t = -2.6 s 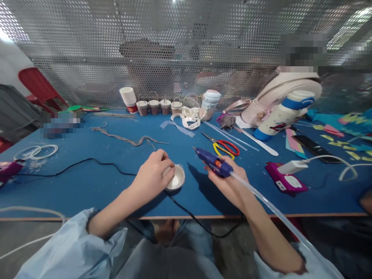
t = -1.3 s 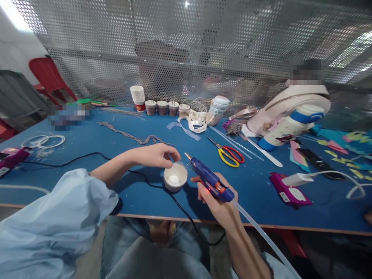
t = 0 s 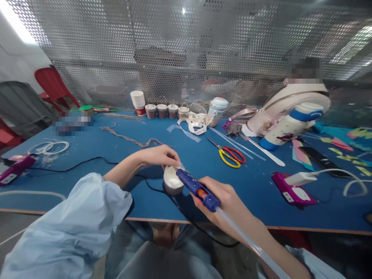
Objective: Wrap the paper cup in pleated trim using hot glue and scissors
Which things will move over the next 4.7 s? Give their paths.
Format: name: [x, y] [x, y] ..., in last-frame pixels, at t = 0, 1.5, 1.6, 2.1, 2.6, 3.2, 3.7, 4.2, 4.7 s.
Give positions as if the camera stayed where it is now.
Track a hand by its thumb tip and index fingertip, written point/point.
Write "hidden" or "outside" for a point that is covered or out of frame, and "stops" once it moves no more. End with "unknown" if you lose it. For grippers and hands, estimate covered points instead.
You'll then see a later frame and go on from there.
blue hot glue gun with long glue stick: [197, 190] [187, 191] [189, 191] [186, 190] [186, 191] [184, 192] [184, 190] [183, 192] [182, 193]
right hand: [198, 196]/[196, 194] [196, 194]/[193, 197] [197, 195]/[194, 197] [192, 193]/[191, 195] [194, 194]/[193, 197] [192, 195]/[191, 196] [191, 195]/[190, 197] [191, 196]/[190, 198] [192, 198]/[190, 198]

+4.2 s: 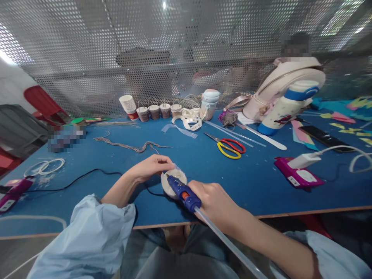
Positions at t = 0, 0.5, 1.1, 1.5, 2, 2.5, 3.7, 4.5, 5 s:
blue hot glue gun with long glue stick: [184, 193] [183, 194] [183, 196] [186, 190] [188, 185] [187, 185] [189, 188] [208, 154] [203, 156]
left hand: [177, 166]/[173, 171] [177, 167]/[174, 171] [177, 167]/[174, 172] [177, 167]/[174, 172] [177, 168]/[175, 172] [177, 168]/[175, 172] [178, 169]/[175, 173] [173, 170]/[175, 169] [175, 175]/[168, 175]
right hand: [192, 197]/[191, 199] [194, 199]/[192, 199] [190, 201]/[190, 202] [185, 197]/[191, 200] [183, 189]/[189, 196] [184, 190]/[191, 197] [186, 194]/[194, 202] [204, 158]/[205, 165] [201, 158]/[199, 158]

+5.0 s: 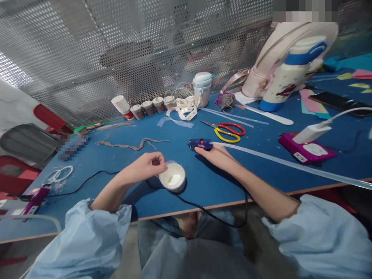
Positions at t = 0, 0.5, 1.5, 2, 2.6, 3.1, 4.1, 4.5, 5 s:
short white paper cup with pleated trim: [172, 177] [172, 177] [167, 170] [162, 172] [163, 172] [163, 174] [166, 174] stops
left hand: [169, 168]/[163, 168] [163, 163]/[161, 166] [165, 184]/[166, 160] [154, 163]/[156, 157] [160, 161]/[163, 161] [159, 161]/[162, 162] [159, 161]/[161, 164] [160, 163]/[162, 155] [157, 162]/[160, 157]
right hand: [196, 148]/[196, 148] [200, 151]/[202, 150] [167, 157]/[165, 160] [165, 158]/[166, 158] [161, 157]/[161, 160] [165, 160]/[164, 157] [168, 159]/[170, 164] [168, 160]/[170, 162] [168, 159]/[172, 159]

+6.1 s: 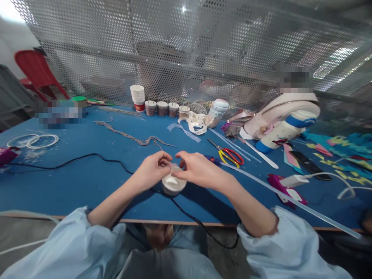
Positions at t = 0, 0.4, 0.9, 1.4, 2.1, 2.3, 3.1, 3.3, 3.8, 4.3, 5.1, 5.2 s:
short white paper cup with pleated trim: [173, 181] [175, 180] [174, 173] [177, 170] [179, 160] [172, 158] [174, 164] [176, 165] [174, 168] [175, 171] [172, 165] [171, 166]
blue hot glue gun with long glue stick: [213, 160] [213, 160] [213, 160] [213, 160] [213, 160] [213, 160] [210, 160] [208, 156] [202, 153] stops
left hand: [170, 168]/[172, 161] [172, 170]/[175, 162] [167, 162]/[171, 154] [175, 157]/[173, 153] [180, 174]/[174, 153] [175, 171]/[168, 151] [175, 179]/[172, 154] [176, 173]/[172, 152] [170, 159]/[175, 158] [171, 165]/[175, 165] [165, 153]/[164, 153] [159, 154]/[160, 153]
right hand: [174, 173]/[176, 161] [185, 158]/[183, 163] [185, 161]/[181, 164] [178, 181]/[175, 161] [182, 166]/[181, 154] [191, 168]/[188, 157] [206, 169]/[208, 171] [204, 164]/[203, 166] [196, 161]/[193, 164] [199, 162]/[196, 164] [198, 159]/[199, 159] [202, 163]/[201, 159]

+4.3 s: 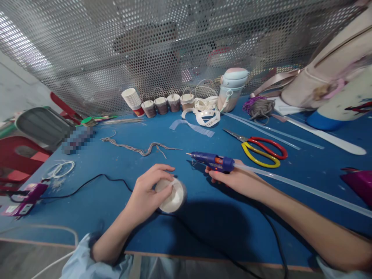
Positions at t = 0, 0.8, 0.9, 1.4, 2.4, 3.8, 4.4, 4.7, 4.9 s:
short white paper cup with pleated trim: [171, 195] [166, 188] [166, 189] [166, 189] [165, 188] [166, 185] [167, 179] [168, 177] [165, 182]
left hand: [170, 184]/[173, 183] [158, 171]/[160, 168] [151, 175]/[154, 170] [154, 209]/[169, 192] [158, 205]/[163, 205] [165, 189]/[160, 176] [166, 181]/[163, 171] [160, 180]/[165, 167] [162, 174]/[166, 168]
right hand: [210, 171]/[208, 173] [210, 165]/[212, 162] [215, 170]/[215, 163] [214, 220]/[194, 212] [183, 200]/[179, 203] [178, 192]/[173, 176] [173, 168]/[174, 169] [171, 164]/[171, 160] [168, 165]/[168, 166]

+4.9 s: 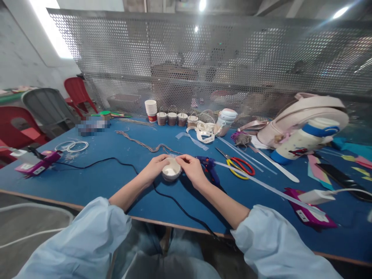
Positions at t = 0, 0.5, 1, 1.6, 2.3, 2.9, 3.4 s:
short white paper cup with pleated trim: [171, 170] [170, 172] [171, 173] [172, 175] [169, 175] [169, 181] [168, 178]
left hand: [171, 163]/[174, 160] [179, 157]/[174, 160] [178, 160]/[175, 158] [177, 157]/[176, 164] [170, 152]/[173, 165] [175, 172]/[182, 168] [176, 185]/[174, 168]
right hand: [177, 158]/[174, 160] [178, 159]/[175, 164] [179, 164]/[178, 167] [176, 161]/[179, 167] [180, 167]/[172, 170] [178, 167]/[172, 175] [177, 167]/[175, 177]

